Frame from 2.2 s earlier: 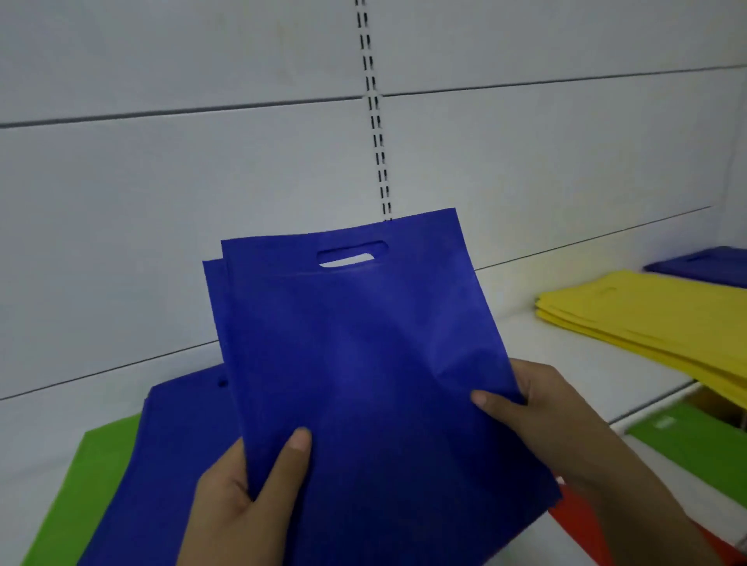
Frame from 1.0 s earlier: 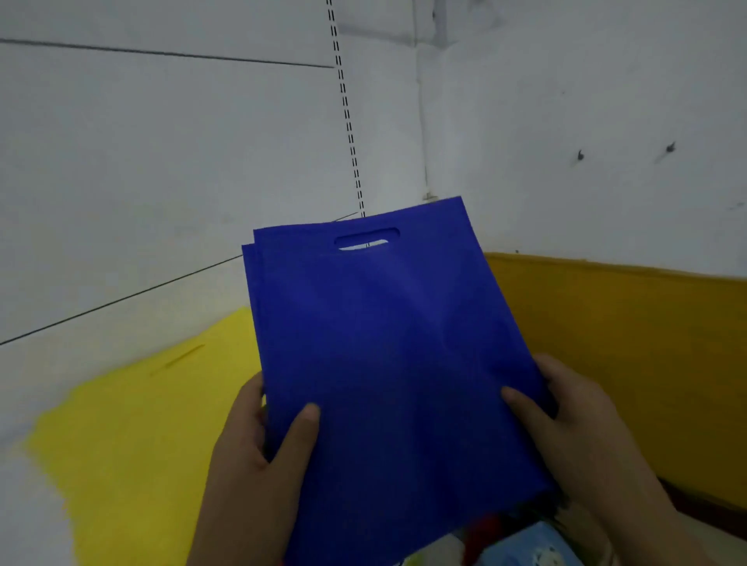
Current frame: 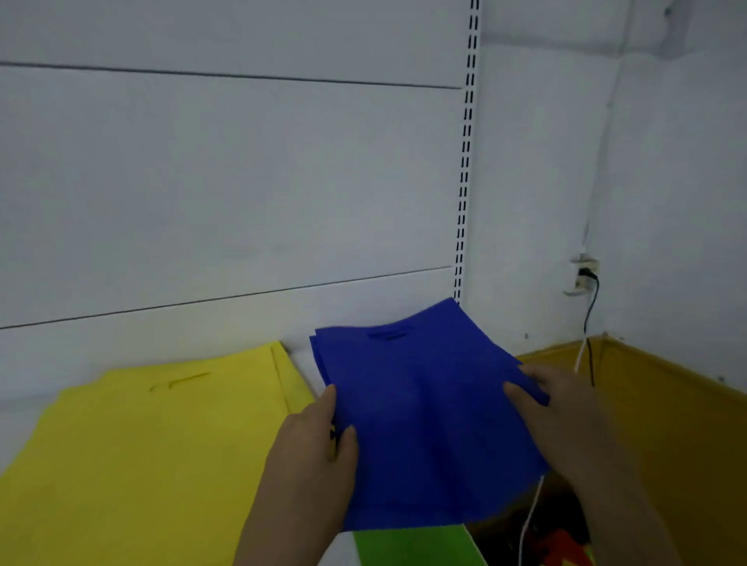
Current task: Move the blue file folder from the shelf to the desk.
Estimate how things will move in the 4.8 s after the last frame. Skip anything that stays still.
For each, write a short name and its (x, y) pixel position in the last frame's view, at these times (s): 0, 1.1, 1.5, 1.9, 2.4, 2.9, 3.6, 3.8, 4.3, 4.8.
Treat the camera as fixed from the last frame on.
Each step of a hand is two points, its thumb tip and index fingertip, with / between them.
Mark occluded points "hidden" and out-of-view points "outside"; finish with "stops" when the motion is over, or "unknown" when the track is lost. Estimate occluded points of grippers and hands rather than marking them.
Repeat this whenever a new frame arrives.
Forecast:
blue bags with cut-out handles: (426, 414) (445, 391) stops
left hand: (351, 407)/(343, 360) (352, 405)/(339, 363) outside unknown
right hand: (504, 376)/(504, 369) (469, 373)/(465, 353) (283, 417)/(273, 391) outside unknown

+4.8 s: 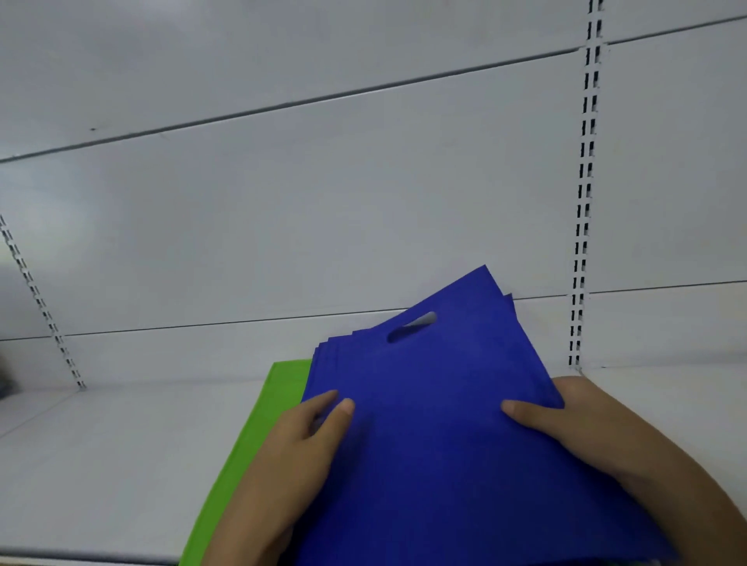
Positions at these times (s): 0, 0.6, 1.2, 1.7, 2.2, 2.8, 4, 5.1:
blue bags with cut-out handles: (449, 432) (414, 417) (345, 490) (500, 498) hidden hidden outside outside
left hand: (348, 399)/(340, 382) (324, 412)/(324, 398) (243, 466)/(256, 436) (354, 486)/(382, 459) outside unknown
right hand: (500, 399)/(501, 415) (480, 388)/(474, 386) unknown

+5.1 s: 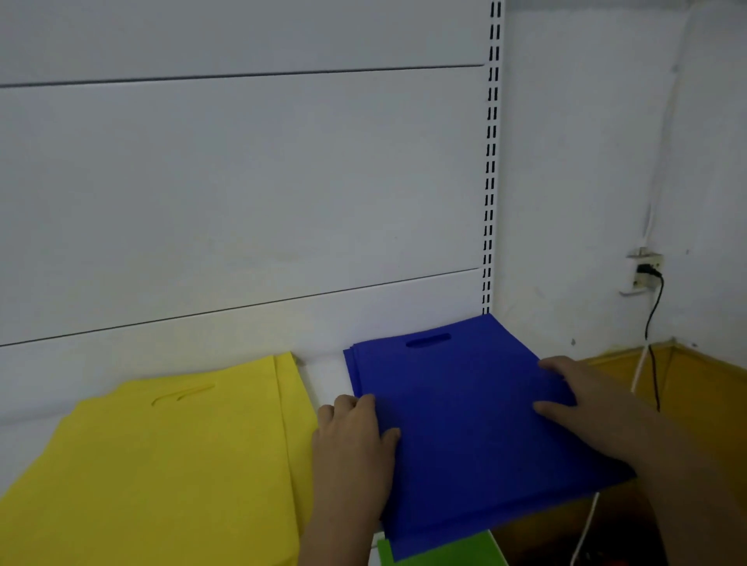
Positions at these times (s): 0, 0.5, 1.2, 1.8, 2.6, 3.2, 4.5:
blue bags with cut-out handles: (467, 414) (472, 400) stops
left hand: (394, 410)/(376, 383) (360, 448)/(366, 412) unknown
right hand: (531, 398)/(534, 361) (492, 470)/(478, 435) outside outside outside outside outside

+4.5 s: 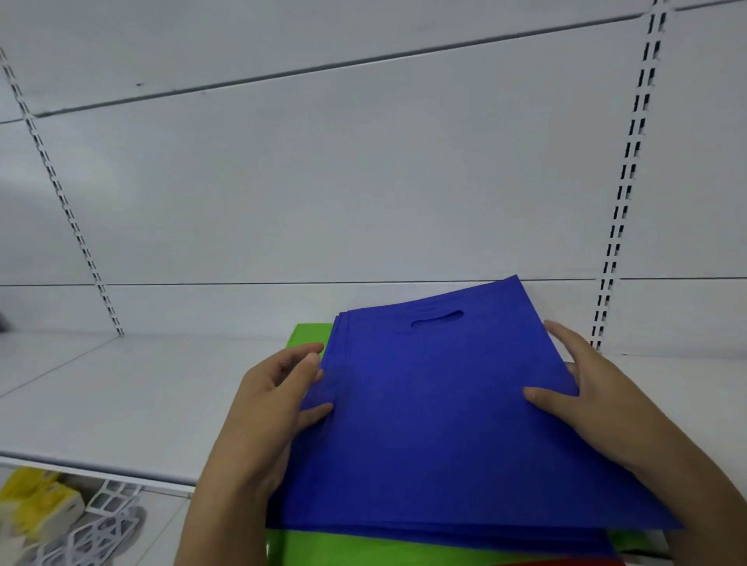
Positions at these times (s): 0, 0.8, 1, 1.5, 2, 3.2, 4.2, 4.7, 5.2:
blue bags with cut-out handles: (449, 408) (464, 431) (464, 429) (477, 434) outside hidden outside outside hidden
left hand: (315, 355)/(325, 347) (368, 367)/(374, 346) (379, 395)/(383, 355) (378, 412)/(386, 352) outside unknown
right hand: (521, 383)/(533, 315) (536, 398)/(526, 340) (538, 392)/(528, 332) (577, 427)/(577, 356) outside unknown

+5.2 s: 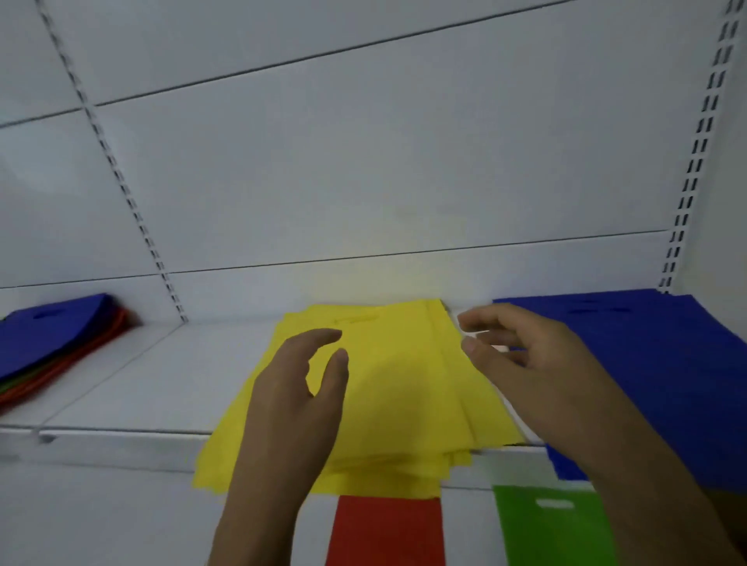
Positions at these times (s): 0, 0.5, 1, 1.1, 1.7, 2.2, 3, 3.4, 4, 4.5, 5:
blue bags with cut-out handles: (35, 334) (35, 334) (35, 334) (35, 334) (35, 334) (41, 375) (64, 362) (60, 365) (32, 376) (21, 380) (20, 378)
left hand: (343, 348)/(347, 327) outside outside outside outside outside outside outside outside outside outside
right hand: (466, 335)/(455, 314) (10, 412)/(17, 380) outside outside outside/(37, 324) (13, 354)/(38, 340) (45, 357)/(56, 341) (43, 350)/(61, 330) (14, 346)/(21, 327) outside outside

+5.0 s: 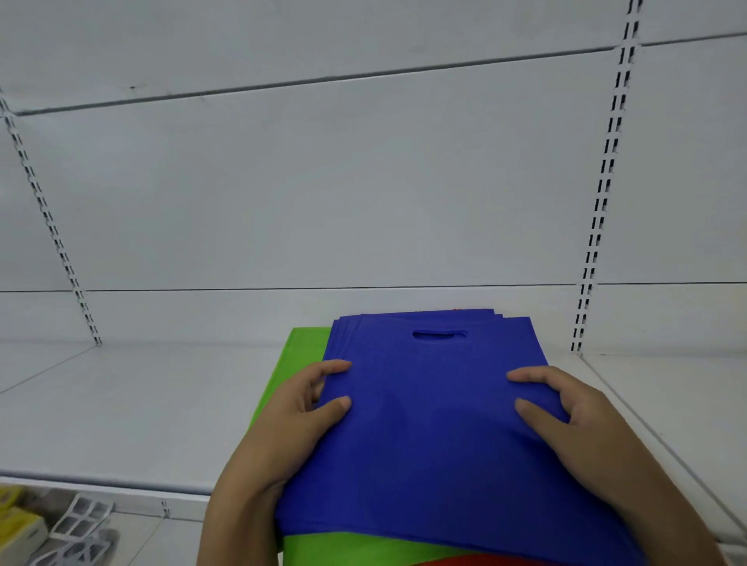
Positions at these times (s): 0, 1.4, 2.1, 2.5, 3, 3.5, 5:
blue bags with cut-out handles: (444, 426) hidden hidden outside outside outside hidden
left hand: (348, 401)/(356, 369) outside outside outside outside outside unknown

